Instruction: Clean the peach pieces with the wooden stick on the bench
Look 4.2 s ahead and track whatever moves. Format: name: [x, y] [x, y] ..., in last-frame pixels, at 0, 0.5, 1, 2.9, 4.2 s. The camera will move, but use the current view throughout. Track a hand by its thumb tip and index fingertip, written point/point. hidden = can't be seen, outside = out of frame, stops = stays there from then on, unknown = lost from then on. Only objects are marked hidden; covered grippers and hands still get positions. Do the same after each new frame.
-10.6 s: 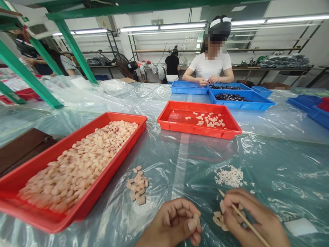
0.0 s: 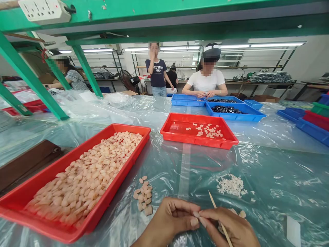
wooden stick: hidden hidden [217, 225] hidden [237, 223]
small peach-colored piece: [196, 215] [198, 219] [198, 212] [203, 234] [198, 215]
left hand: [202, 222]/[201, 211] [207, 222]/[205, 214] [200, 210]/[200, 210] [198, 238]/[205, 243] [203, 213]/[198, 219]

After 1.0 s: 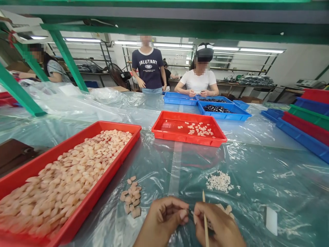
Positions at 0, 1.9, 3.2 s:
wooden stick: [206, 223] hidden [224, 220]
small peach-colored piece: [187, 212] [193, 233] [188, 214]
left hand: [190, 209]/[190, 210] [187, 237]/[194, 241] [192, 212]/[188, 218]

